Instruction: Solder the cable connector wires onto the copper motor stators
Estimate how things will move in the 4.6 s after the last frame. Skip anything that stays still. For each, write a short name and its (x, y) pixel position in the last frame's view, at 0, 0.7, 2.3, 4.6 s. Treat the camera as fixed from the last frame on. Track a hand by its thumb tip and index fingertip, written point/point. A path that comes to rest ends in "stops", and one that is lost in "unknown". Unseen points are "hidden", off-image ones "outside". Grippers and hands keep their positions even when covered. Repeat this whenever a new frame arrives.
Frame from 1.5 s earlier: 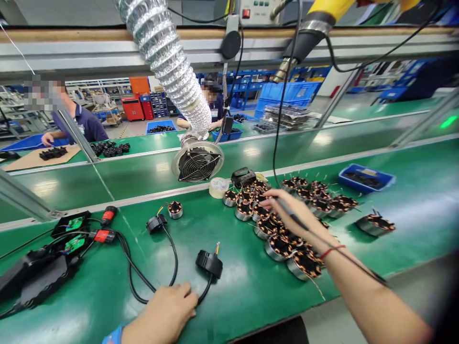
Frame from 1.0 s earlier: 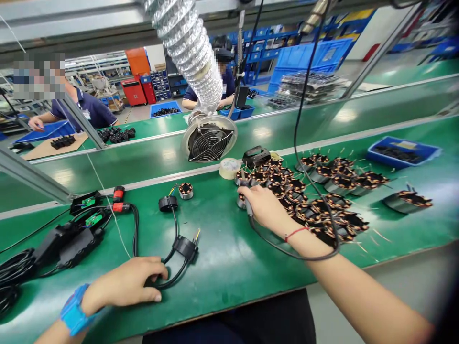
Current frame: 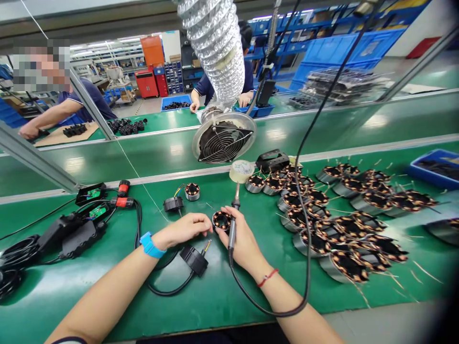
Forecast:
gray corded soldering iron: (233, 227) (233, 231) (252, 235) (244, 241)
thin silver solder wire: (136, 175) (142, 170) (94, 171) (94, 171)
left hand: (213, 225)/(211, 233) (215, 213)/(210, 221) unknown
right hand: (219, 228)/(225, 209) (220, 230)/(223, 209) (236, 228)/(243, 207) (230, 238)/(233, 216)

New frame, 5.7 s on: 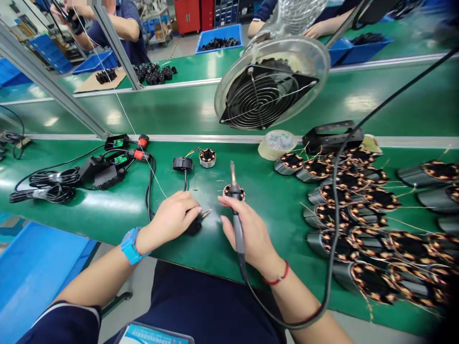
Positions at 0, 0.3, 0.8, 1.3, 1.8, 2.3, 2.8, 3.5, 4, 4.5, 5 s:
gray corded soldering iron: (237, 225) (217, 221) (224, 220) (229, 217) (238, 217) (247, 210) (244, 210) (235, 215) (250, 195) (235, 198) (239, 198)
black round connector cap with cable: (193, 224) (190, 220) (190, 223) (194, 223) (204, 224) (202, 218) (204, 221) (201, 216) (203, 203) (207, 204) (208, 205)
thin silver solder wire: (136, 136) (120, 127) (120, 131) (134, 126) (138, 130) (147, 133) (131, 136) (135, 136) (147, 130) (148, 132) (154, 135)
left hand: (201, 208)/(199, 212) (185, 201)/(192, 208) (186, 208)/(195, 211) (196, 210)/(201, 214) (216, 214)/(215, 219) (214, 204)/(215, 212) (210, 201)/(210, 209) (211, 195)/(209, 201) (211, 185)/(212, 191) (213, 189)/(213, 193) (216, 196)/(216, 203)
right hand: (224, 217)/(221, 198) (211, 215)/(204, 199) (211, 218)/(207, 202) (211, 216)/(216, 196) (218, 213)/(228, 195) (225, 206)/(240, 187) (221, 204)/(235, 186) (218, 208)/(228, 190) (235, 191)/(238, 173) (216, 193)/(224, 176) (223, 192)/(228, 176)

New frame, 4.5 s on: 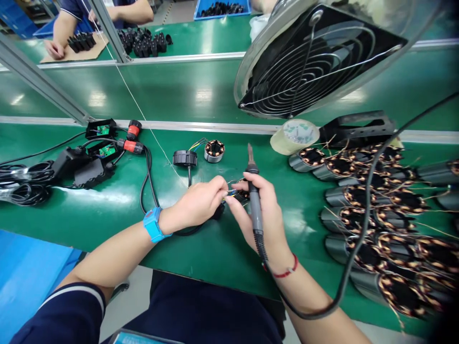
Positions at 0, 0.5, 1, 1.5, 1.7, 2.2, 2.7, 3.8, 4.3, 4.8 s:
gray corded soldering iron: (255, 205) (259, 203) (295, 219) (300, 231) (302, 235) (298, 235) (301, 233) (292, 211) (259, 201) (254, 206)
thin silver solder wire: (144, 117) (152, 118) (146, 123) (147, 123) (147, 124) (146, 126) (146, 125) (146, 124) (144, 123) (155, 122)
left hand: (224, 191)/(224, 195) (232, 203)/(230, 210) (224, 193)/(224, 201) (222, 185)/(224, 191) (223, 185)/(224, 191) (224, 186)/(225, 192) (224, 187)/(225, 192) (226, 185)/(226, 191) stops
right hand: (230, 197)/(241, 177) (237, 195)/(244, 177) (266, 201)/(273, 179) unknown

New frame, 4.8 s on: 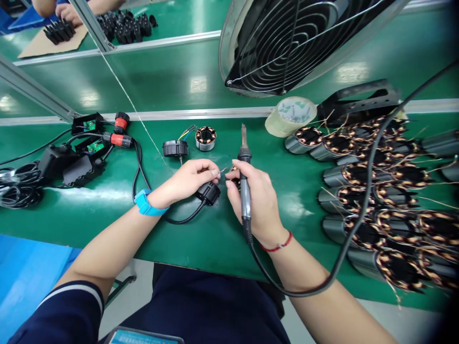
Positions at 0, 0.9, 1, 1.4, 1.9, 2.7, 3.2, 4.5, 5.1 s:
gray corded soldering iron: (245, 191) (253, 192) (249, 194) (253, 193) (258, 192) (252, 186) (298, 224) (290, 240) (293, 241)
black round connector cap with cable: (209, 193) (209, 201) (208, 203) (209, 204) (212, 203) (209, 198) stops
thin silver solder wire: (135, 110) (139, 107) (138, 109) (125, 119) (144, 109) (141, 112) (140, 112) (145, 119) (143, 115)
left hand: (220, 172)/(218, 178) (219, 188)/(217, 193) (219, 188)/(217, 194) (213, 173)/(215, 177) (221, 183)/(222, 187) (217, 179)/(221, 186) stops
right hand: (230, 183)/(230, 162) (235, 182)/(237, 161) (232, 184)/(233, 163) (232, 186)/(235, 162) (232, 185)/(240, 161) (230, 177)/(232, 155) (268, 210)/(276, 190) (262, 220)/(268, 206) (264, 218)/(268, 202)

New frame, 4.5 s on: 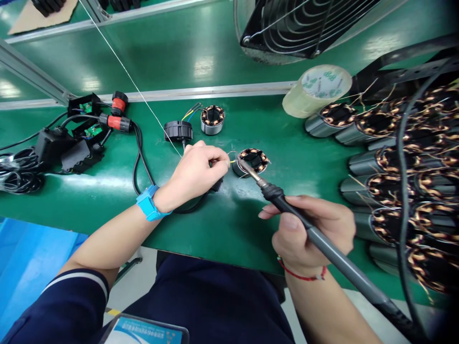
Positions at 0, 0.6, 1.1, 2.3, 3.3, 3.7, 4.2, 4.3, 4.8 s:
gray corded soldering iron: (313, 234) (316, 236) (313, 233) (316, 233) (269, 183) (280, 186) (277, 197) (272, 202) (263, 198)
black round connector cap with cable: (216, 183) (216, 184) (215, 183) (215, 183) (214, 183) (212, 183) (212, 195) stops
thin silver solder wire: (141, 94) (139, 89) (139, 91) (140, 91) (138, 87) (128, 91) (133, 90) stops
left hand: (223, 161)/(226, 172) (222, 162)/(225, 173) (222, 161)/(225, 171) (223, 161)/(225, 171) (223, 161)/(226, 171) (211, 145)/(214, 145) (223, 182)/(237, 161) stops
right hand: (277, 211)/(286, 195) (279, 208)/(286, 190) (277, 209)/(285, 191) (280, 209)/(287, 191) (246, 176)/(257, 143) (256, 173)/(269, 142) (254, 182)/(261, 157) (251, 185)/(256, 161) (243, 185)/(248, 161)

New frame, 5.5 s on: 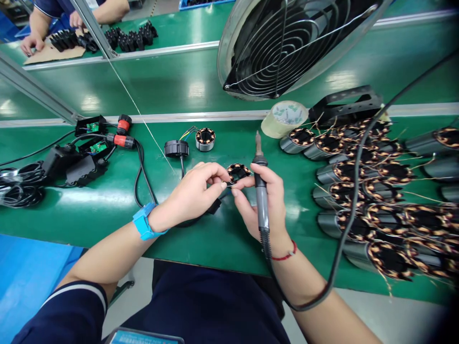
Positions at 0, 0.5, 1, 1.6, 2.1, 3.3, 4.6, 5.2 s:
gray corded soldering iron: (262, 201) (267, 198) (263, 196) (290, 210) (300, 240) (286, 230) (242, 187) (263, 198)
copper-wound motor stator: (239, 176) (238, 176) (236, 175) (237, 175) (237, 175) (237, 175) (230, 177) (255, 187)
black round connector cap with cable: (212, 204) (214, 203) hidden hidden hidden hidden (207, 196) (223, 189)
thin silver solder wire: (141, 116) (151, 113) (145, 115) (146, 116) (153, 117) (155, 119) (135, 111) (142, 110)
left hand: (223, 184)/(229, 185) (232, 192)/(229, 196) (222, 183)/(224, 189) (219, 179)/(220, 187) (219, 179)/(218, 189) (220, 177)/(219, 187) (211, 176)/(211, 178) (213, 202)/(231, 182)
right hand: (235, 191)/(250, 165) (237, 191)/(254, 168) (237, 190)/(242, 165) (262, 194)/(271, 167) (274, 222)/(274, 206) (259, 216)/(267, 194) (232, 186)/(222, 164) (242, 192)/(240, 172)

